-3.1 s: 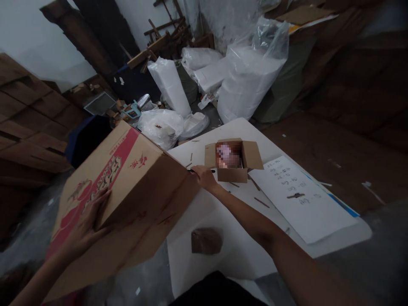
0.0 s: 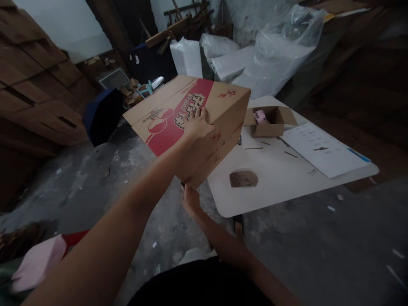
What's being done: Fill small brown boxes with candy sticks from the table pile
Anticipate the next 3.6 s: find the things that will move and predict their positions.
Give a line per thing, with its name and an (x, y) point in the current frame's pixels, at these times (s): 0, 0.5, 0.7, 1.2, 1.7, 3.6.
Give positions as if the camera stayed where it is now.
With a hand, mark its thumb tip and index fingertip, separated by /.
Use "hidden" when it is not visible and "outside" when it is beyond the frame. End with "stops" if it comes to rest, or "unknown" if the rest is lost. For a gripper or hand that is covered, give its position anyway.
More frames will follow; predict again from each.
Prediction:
large cardboard carton with red print: (190, 126) (191, 125) (188, 127) (179, 134) (185, 132) (96, 189)
black marker pen: (183, 185) (219, 185) (234, 185) (265, 185) (281, 156) hidden
left hand: (217, 126)/(204, 107) (214, 126)/(203, 108) (208, 128)/(195, 110) (195, 130)/(182, 113) (191, 121)/(179, 112) (91, 220)/(99, 211)

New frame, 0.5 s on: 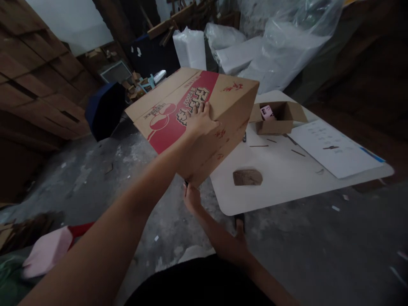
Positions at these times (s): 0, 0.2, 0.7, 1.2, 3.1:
large cardboard carton with red print: (194, 121) (191, 124) (182, 130) (188, 128) (97, 185)
black marker pen: (222, 184) (238, 184) (270, 184) (289, 155) hidden
left hand: (219, 123)/(207, 103) (212, 125)/(199, 105) (199, 126)/(185, 108) (195, 117)/(182, 107) (94, 215)/(101, 207)

